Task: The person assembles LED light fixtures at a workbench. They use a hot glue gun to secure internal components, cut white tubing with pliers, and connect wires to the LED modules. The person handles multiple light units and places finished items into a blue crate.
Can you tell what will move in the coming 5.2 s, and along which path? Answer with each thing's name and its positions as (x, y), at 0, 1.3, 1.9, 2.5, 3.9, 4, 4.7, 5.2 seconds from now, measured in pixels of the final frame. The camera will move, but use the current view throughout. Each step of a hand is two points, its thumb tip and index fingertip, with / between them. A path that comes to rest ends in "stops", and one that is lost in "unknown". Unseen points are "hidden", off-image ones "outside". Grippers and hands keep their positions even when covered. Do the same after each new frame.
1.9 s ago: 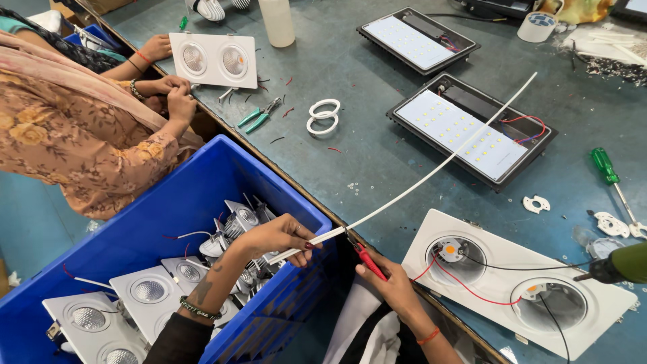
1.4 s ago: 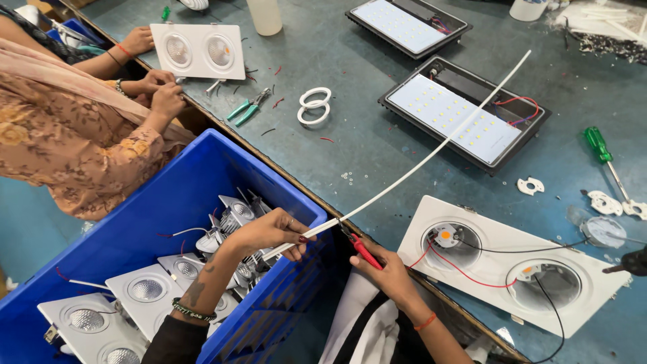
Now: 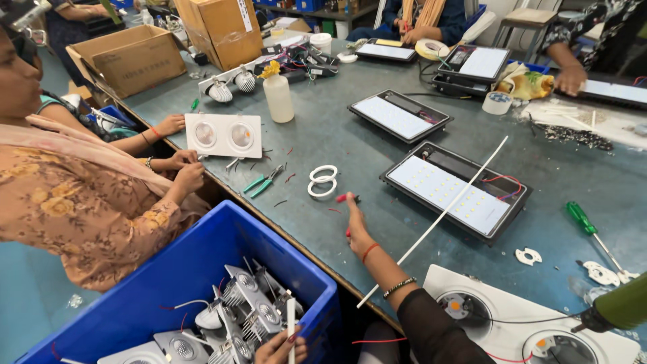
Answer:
short white tube piece: (291, 329) hidden (337, 302) (413, 252) (371, 221) stops
white twin-socket LED fixture with wires: (511, 329) (511, 329) (511, 329) (511, 329) (508, 349) (505, 355) (514, 362) outside
left hand: (296, 333)/(302, 321) (219, 182)/(216, 175) (341, 285)/(348, 272) (427, 271)/(433, 262) (554, 363)/(556, 347) outside/(560, 357) outside/(522, 348) outside/(569, 362)
right hand: (344, 202)/(345, 211) (540, 171)/(545, 139) (443, 317)/(433, 287) outside outside outside outside outside

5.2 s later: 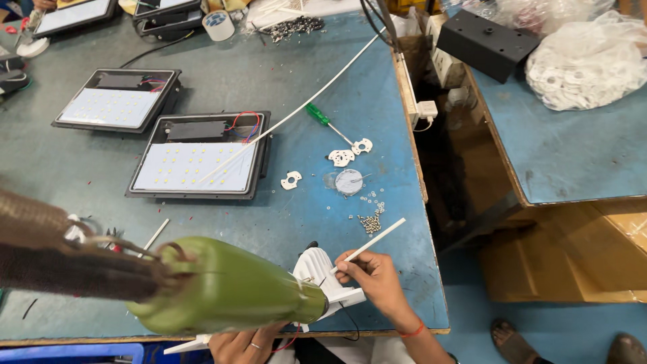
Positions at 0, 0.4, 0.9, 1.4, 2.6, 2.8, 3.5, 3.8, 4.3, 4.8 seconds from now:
short white tube piece: (368, 246) (360, 243) (365, 239) (364, 248) (356, 228) (358, 228) (348, 237) stops
white twin-socket LED fixture with wires: (283, 311) (278, 312) (279, 309) (278, 309) (269, 298) (272, 298) (258, 310) (251, 317) (242, 324) (242, 324)
left hand: (281, 311)/(277, 302) (273, 310)/(278, 301) (270, 309)/(278, 302) (268, 312)/(274, 304) (275, 275)/(269, 269) (273, 277)/(269, 266) (277, 266)/(265, 273) (277, 273)/(260, 277) (284, 355)/(286, 346) outside
right hand: (342, 263)/(336, 263) (341, 267)/(336, 268) (338, 267)/(334, 268) (333, 273)/(336, 267) (341, 254)/(336, 250) (345, 251)/(340, 247) (353, 307)/(352, 300) (337, 357)/(320, 347) (363, 341)/(360, 325) outside/(364, 362)

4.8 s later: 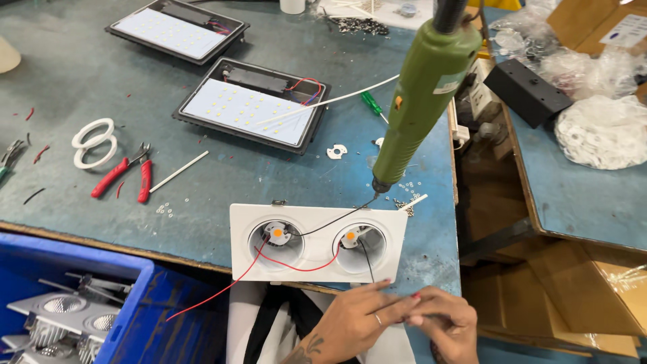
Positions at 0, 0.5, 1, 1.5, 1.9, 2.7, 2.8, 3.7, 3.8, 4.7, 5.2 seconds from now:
left hand: (389, 314)/(411, 295) (368, 285)/(374, 277) (355, 258)/(354, 249) (358, 255)/(358, 245) (358, 255)/(360, 241) (365, 248)/(364, 240) (366, 253)/(367, 239) (357, 265)/(355, 250) (357, 263)/(356, 247) (362, 246)/(357, 242) (361, 245)/(360, 241)
right hand: (410, 316)/(408, 309) (396, 279)/(396, 265) (407, 239)/(403, 227) (405, 237)/(388, 231) (407, 239)/(402, 230) (361, 290)/(368, 278) (362, 287)/(370, 275) (368, 283)/(374, 269) (369, 282)/(373, 269) (367, 284)/(379, 276) (364, 278)/(368, 276)

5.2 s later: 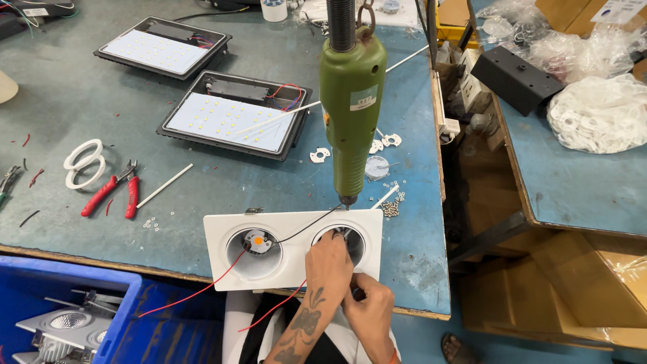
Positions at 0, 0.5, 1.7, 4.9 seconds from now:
white twin-socket LED fixture with wires: (294, 249) (293, 249) (257, 256) (157, 304)
left hand: (341, 248)/(340, 245) (341, 258)/(341, 248) (329, 280)/(330, 265) unknown
right hand: (344, 282)/(348, 280) (348, 273)/(352, 262) (350, 257)/(338, 246) unknown

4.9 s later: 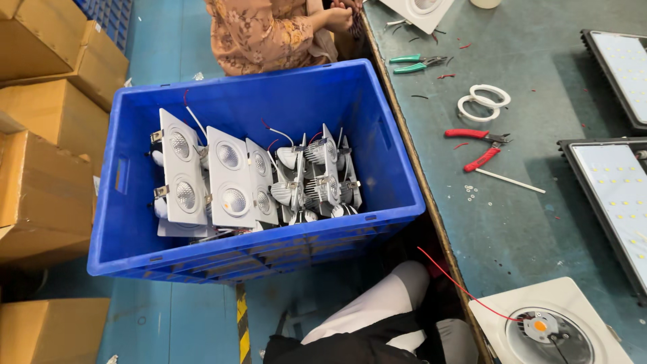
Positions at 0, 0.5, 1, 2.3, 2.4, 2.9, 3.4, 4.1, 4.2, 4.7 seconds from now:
white twin-socket LED fixture with wires: (561, 344) (561, 344) (561, 344) outside outside outside outside outside outside outside

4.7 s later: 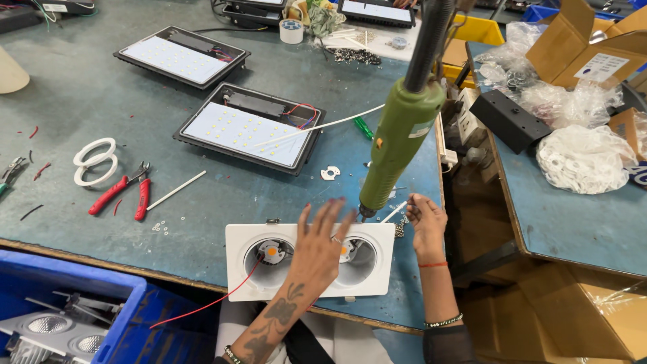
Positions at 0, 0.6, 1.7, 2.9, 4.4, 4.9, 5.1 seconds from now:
left hand: (335, 248)/(348, 220) (330, 245)/(344, 217) (311, 324)/(321, 311) (319, 280)/(326, 264) (338, 286)/(348, 272) (353, 291)/(358, 278) (341, 279)/(341, 267)
right hand: (417, 197)/(412, 197) (443, 184)/(439, 185) (355, 268)/(350, 262) (353, 250)/(361, 219) (369, 275)/(381, 255) (379, 274)/(382, 265) (392, 268)/(404, 253)

